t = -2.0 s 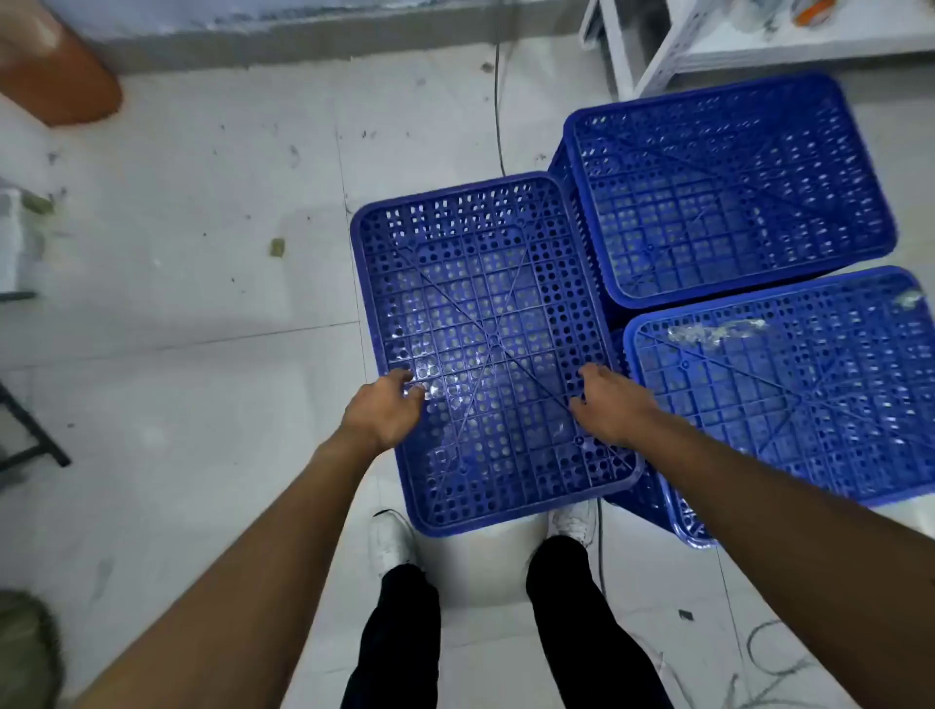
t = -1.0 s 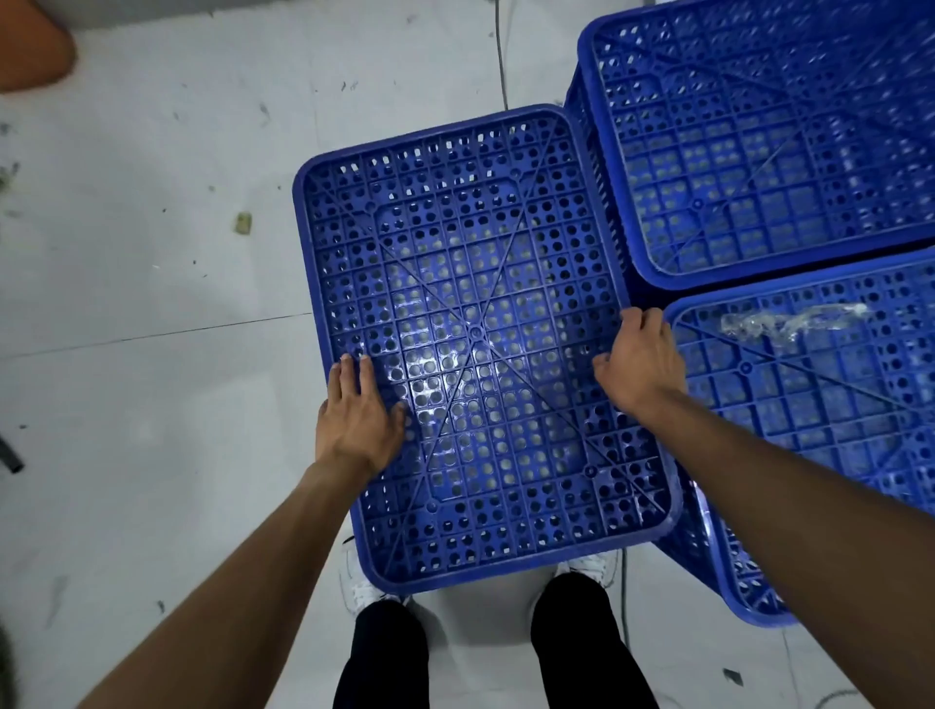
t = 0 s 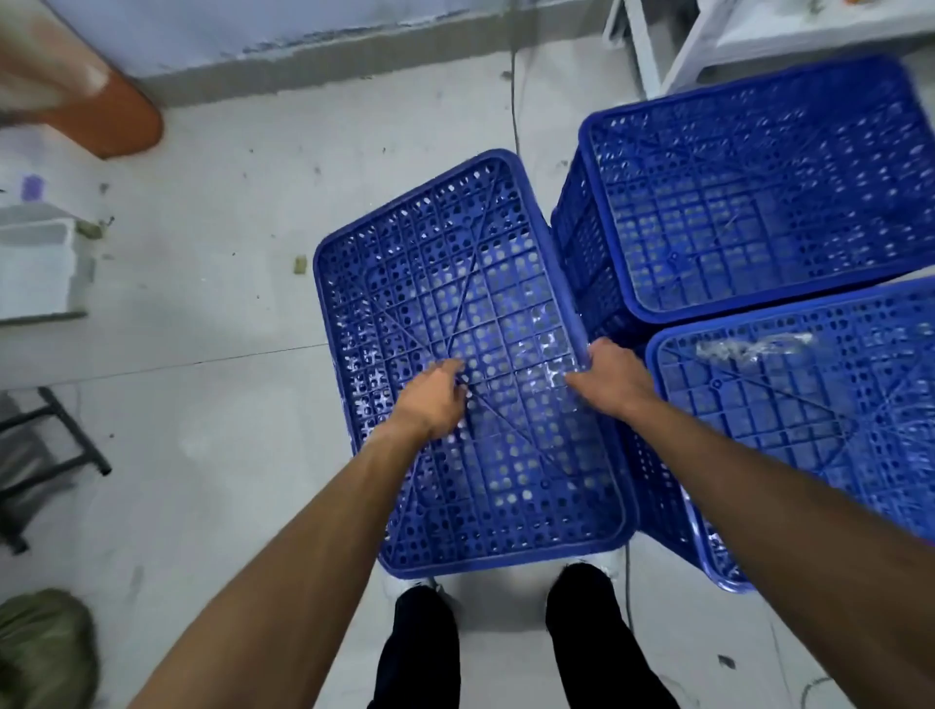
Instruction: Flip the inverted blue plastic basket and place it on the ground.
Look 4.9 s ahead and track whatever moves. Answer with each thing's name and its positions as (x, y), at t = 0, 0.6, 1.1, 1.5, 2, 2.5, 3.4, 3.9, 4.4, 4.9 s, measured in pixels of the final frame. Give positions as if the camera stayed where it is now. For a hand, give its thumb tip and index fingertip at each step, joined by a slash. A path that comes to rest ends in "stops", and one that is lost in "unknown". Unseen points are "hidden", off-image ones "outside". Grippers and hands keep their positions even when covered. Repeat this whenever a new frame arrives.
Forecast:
dark blue plastic basket: (475, 368) (429, 382) (386, 401) (372, 386) (424, 363) (512, 365) (418, 381) (367, 396) (351, 395) (375, 404)
left hand: (462, 386)/(457, 361) (456, 356)/(408, 364) (344, 388)/(301, 397) (289, 381)/(273, 407) (337, 364)/(330, 377) (417, 387)/(417, 388) (437, 392)/(408, 353) (345, 449)/(315, 414) (248, 428)/(234, 433) (270, 453)/(271, 447)
right hand: (566, 374)/(593, 371) (455, 398)/(474, 397) (452, 376)/(468, 361) (457, 378)/(475, 360) (516, 355)/(545, 333) (591, 346)/(610, 343) (444, 368)/(477, 361) (352, 404)/(371, 397) (481, 389)/(496, 372) (495, 369)/(494, 357)

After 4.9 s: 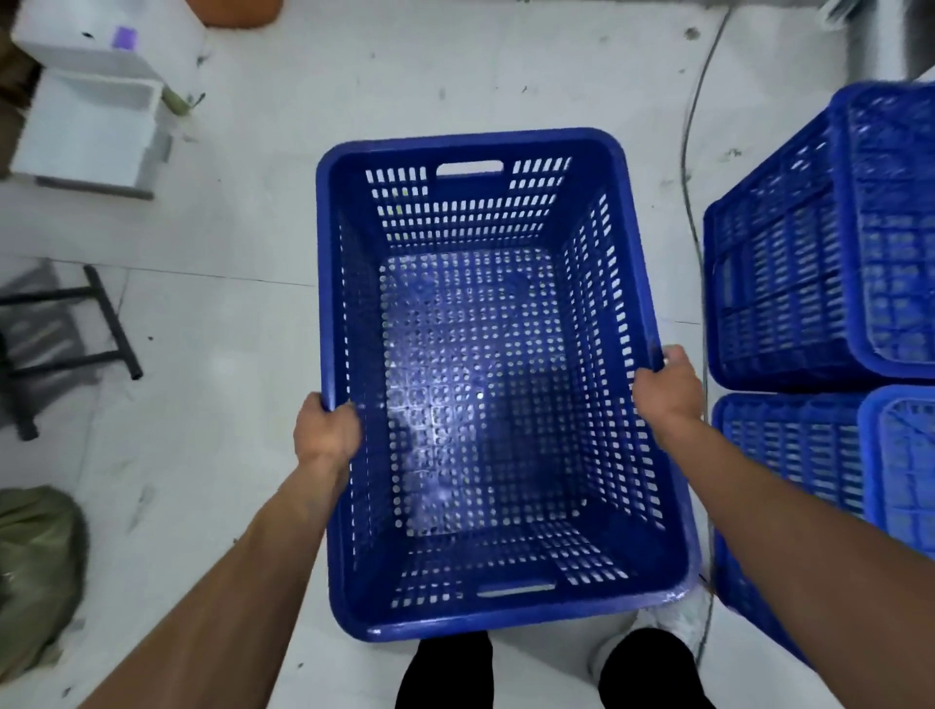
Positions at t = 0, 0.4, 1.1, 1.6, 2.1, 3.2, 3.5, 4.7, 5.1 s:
dark blue plastic basket: (494, 383) (497, 378) (480, 204) (456, 67) (453, 29) (472, 78) (458, 86) (462, 64) (465, 48)
left hand: (348, 410)/(349, 402) (265, 446)/(268, 435) unknown
right hand: (654, 376)/(649, 359) (742, 308)/(728, 297) unknown

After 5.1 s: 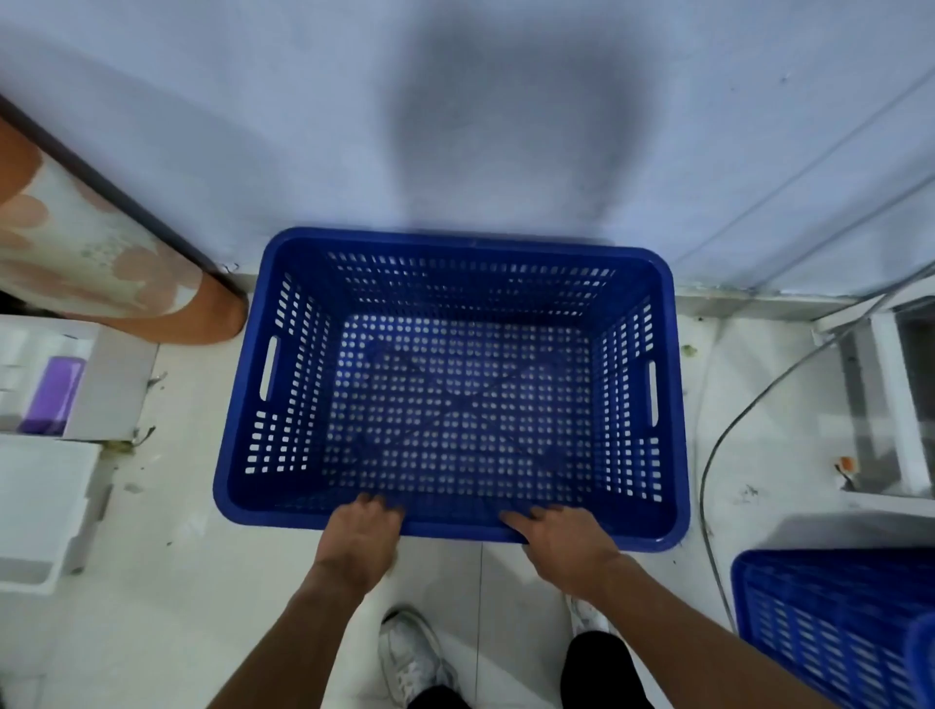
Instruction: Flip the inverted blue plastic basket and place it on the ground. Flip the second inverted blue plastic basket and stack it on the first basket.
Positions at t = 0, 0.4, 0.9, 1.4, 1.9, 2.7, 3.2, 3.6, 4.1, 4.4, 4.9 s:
dark blue plastic basket: (456, 389) (462, 398) (458, 351) stops
left hand: (387, 527)/(392, 511) (413, 527)/(404, 508) (455, 542)/(430, 543) unknown
right hand: (528, 538)/(503, 503) (560, 548)/(541, 521) (627, 631)/(618, 583) outside unknown

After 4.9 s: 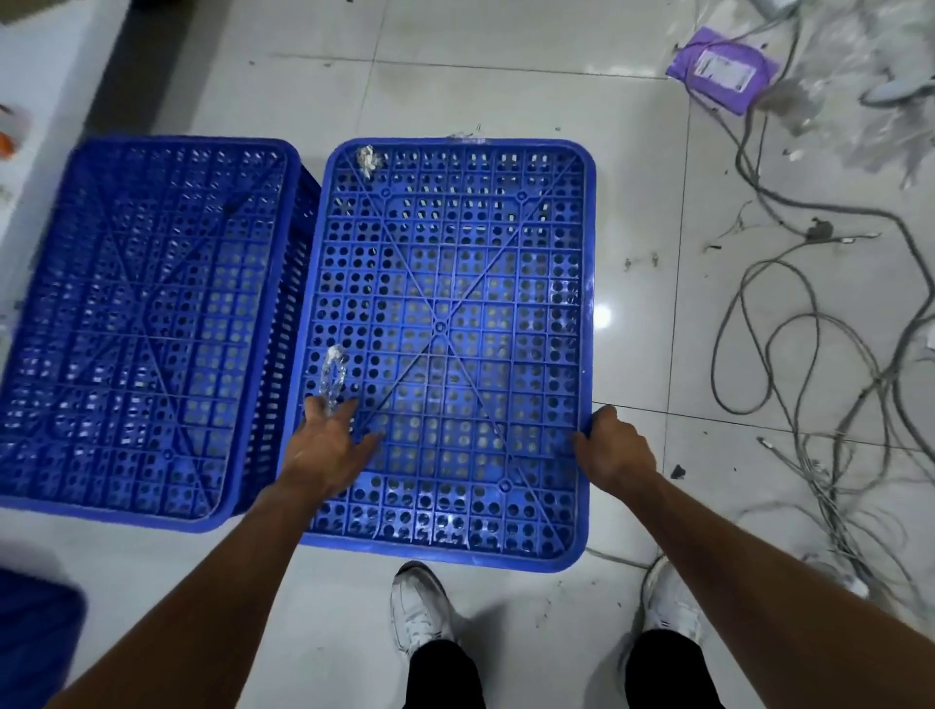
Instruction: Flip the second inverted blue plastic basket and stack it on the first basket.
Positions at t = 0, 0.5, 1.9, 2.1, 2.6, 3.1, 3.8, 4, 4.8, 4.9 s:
lighter blue plastic basket: (443, 348) (594, 363) (669, 360) (654, 369) (599, 372) (518, 363) (580, 354) (637, 349) (691, 369) (680, 367)
left hand: (377, 431)/(347, 399) (504, 452)/(490, 420) (576, 433)/(559, 401) (649, 442)/(632, 408) (673, 498)/(579, 411) (420, 447)/(397, 417) (444, 447)/(445, 423) (489, 440)/(503, 423) (538, 449)/(532, 427) (521, 443)/(517, 422)
right hand: (576, 430)/(593, 430) (738, 449)/(759, 448) (830, 392)/(840, 421) (772, 395)/(791, 435) (621, 390)/(662, 430) (590, 419)/(605, 402) (694, 378)/(713, 393) (747, 379)/(762, 394) (812, 389)/(857, 436) (789, 395)/(836, 438)

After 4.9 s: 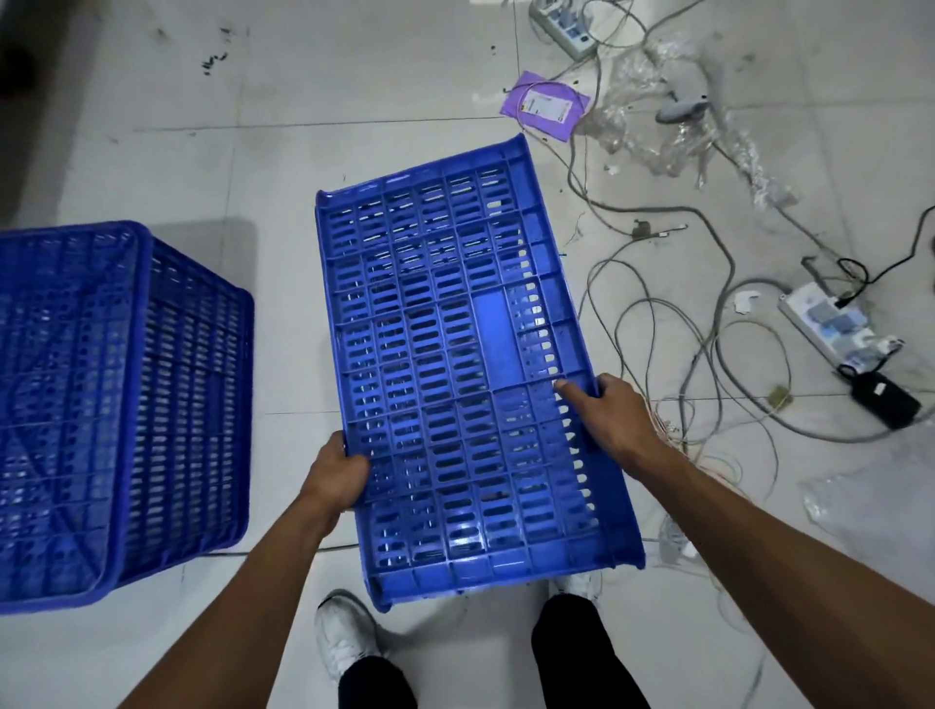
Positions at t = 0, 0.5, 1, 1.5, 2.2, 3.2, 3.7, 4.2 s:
lighter blue plastic basket: (467, 373) (391, 388) (358, 417) (359, 430) (367, 422) outside hidden hidden
left hand: (369, 459)/(370, 441) (334, 455)/(312, 426) (303, 432)/(282, 466) (265, 504)/(255, 504) (262, 502)/(255, 495) outside unknown
right hand: (559, 379)/(595, 406) (393, 414)/(429, 431) (273, 491)/(305, 476) (432, 400)/(456, 382) (485, 368)/(494, 356) (506, 298)/(564, 301) unknown

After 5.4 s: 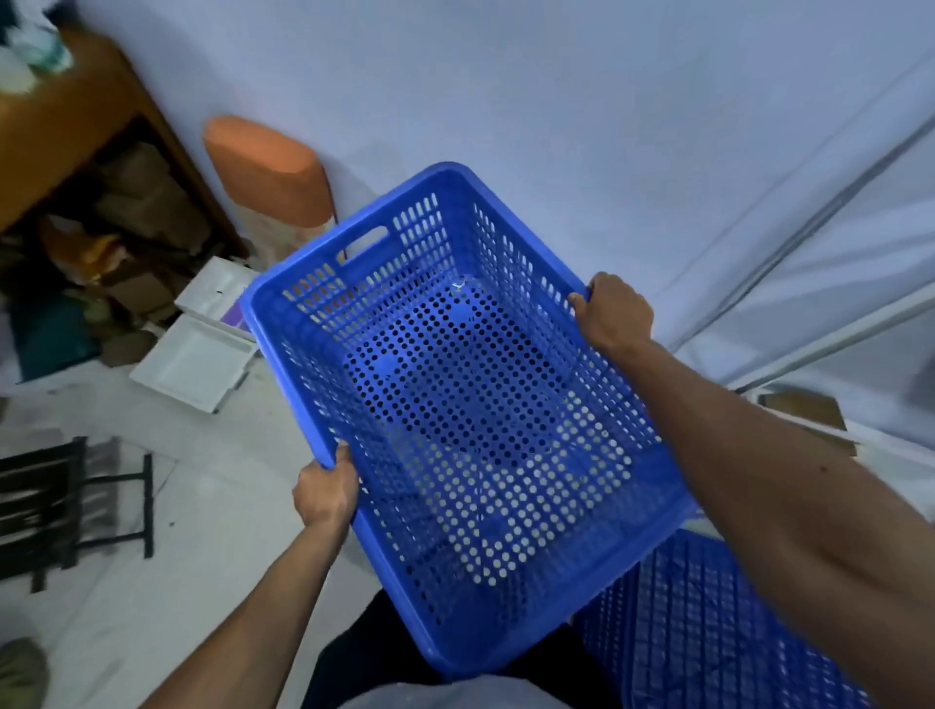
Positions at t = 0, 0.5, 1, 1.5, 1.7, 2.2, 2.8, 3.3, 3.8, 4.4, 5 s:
lighter blue plastic basket: (465, 417) (479, 348) (471, 323) (472, 318) (477, 329) (482, 321) (482, 318) (472, 313) (476, 324) stops
left hand: (344, 439)/(350, 471) (418, 416)/(415, 430) (455, 403)/(453, 408) (461, 391)/(459, 392) (466, 396)/(461, 395) (473, 388)/(468, 391) (471, 385)/(464, 393) (458, 381)/(451, 414) (407, 385)/(403, 368) (409, 366)/(411, 355) (400, 353)/(400, 345)
right hand: (577, 291)/(596, 299) (534, 239)/(548, 238) (516, 230)/(525, 227) (518, 225)/(527, 223) (526, 242)/(534, 236) (538, 254)/(539, 231) (520, 348)/(516, 324) (466, 406)/(473, 403) (478, 407)/(485, 401) (502, 401)/(522, 401) (493, 395)/(514, 398)

